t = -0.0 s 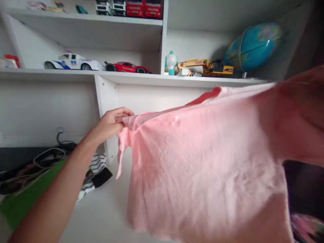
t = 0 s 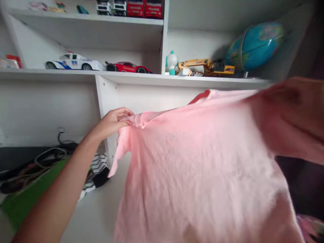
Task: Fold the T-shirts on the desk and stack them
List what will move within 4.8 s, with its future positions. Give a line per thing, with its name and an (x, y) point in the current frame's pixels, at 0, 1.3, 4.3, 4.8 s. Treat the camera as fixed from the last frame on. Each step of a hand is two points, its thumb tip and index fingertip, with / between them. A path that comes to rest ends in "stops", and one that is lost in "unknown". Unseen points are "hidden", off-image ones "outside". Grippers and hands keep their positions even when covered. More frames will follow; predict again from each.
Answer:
pink T-shirt with black lettering: (202, 172) (171, 194) (183, 198) (181, 197)
left hand: (132, 127)/(135, 120) (136, 156)/(136, 155) (166, 148)/(165, 147) (157, 165)/(158, 156)

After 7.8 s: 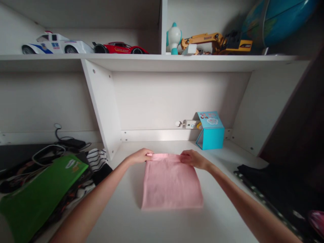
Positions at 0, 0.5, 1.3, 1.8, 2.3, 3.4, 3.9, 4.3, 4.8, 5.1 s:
pink T-shirt with black lettering: (171, 182) (167, 180) (186, 205) (195, 199) (195, 196) outside (319, 216) stops
white T-shirt with black stripes: (97, 164) (97, 164) (97, 164) (97, 164) (97, 164) (97, 164) (97, 164) (96, 173) (98, 165) (142, 182)
left hand: (152, 162)/(150, 165) (150, 161)/(153, 159) (169, 192)/(179, 185) (167, 192)/(171, 186) (170, 191)/(173, 182) (305, 230)/(281, 198) (160, 180)/(162, 174) (101, 154)/(99, 156) (114, 135)/(116, 134) (175, 156)/(183, 153)
right hand: (183, 162)/(182, 163) (177, 161)/(178, 159) (203, 193)/(194, 185) (210, 211)/(202, 202) (213, 188)/(213, 186) unknown

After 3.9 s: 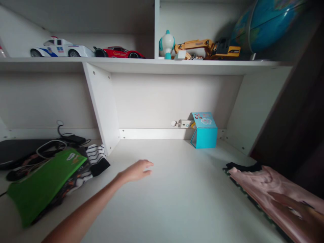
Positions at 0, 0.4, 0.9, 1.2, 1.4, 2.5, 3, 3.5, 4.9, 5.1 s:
white T-shirt with black stripes: (95, 160) (94, 166) (95, 157) (131, 169) (151, 183) hidden (161, 126) (164, 182) stops
left hand: (150, 172)/(153, 167) (99, 149)/(97, 151) (109, 130)/(111, 130) (153, 146)/(161, 143) (157, 233)/(174, 224) unknown

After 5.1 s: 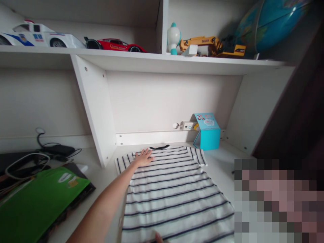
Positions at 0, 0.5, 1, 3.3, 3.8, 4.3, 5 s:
white T-shirt with black stripes: (172, 192) (170, 195) (176, 197) (174, 205) (176, 206) (169, 202) (166, 193)
left hand: (153, 158)/(151, 151) (120, 164)/(119, 163) (124, 153)/(123, 152) (151, 160)/(151, 154) (153, 162)/(155, 159) (153, 163)/(153, 157) (152, 167)/(149, 158)

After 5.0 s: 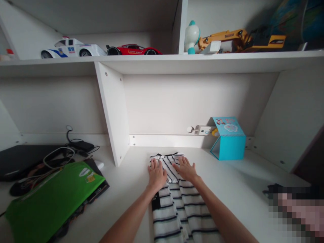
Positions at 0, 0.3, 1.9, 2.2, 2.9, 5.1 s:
white T-shirt with black stripes: (178, 199) (178, 199) (178, 199) (182, 211) (183, 213) hidden
left hand: (165, 171)/(161, 161) (168, 171)/(160, 160) (162, 160)/(162, 153) (184, 232)/(185, 206) outside unknown

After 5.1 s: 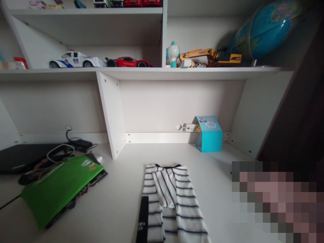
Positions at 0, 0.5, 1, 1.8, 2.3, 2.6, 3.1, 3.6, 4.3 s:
white T-shirt with black stripes: hidden (169, 193) (169, 189) (171, 174) (175, 190) (176, 186) (177, 188) (180, 187) (196, 197)

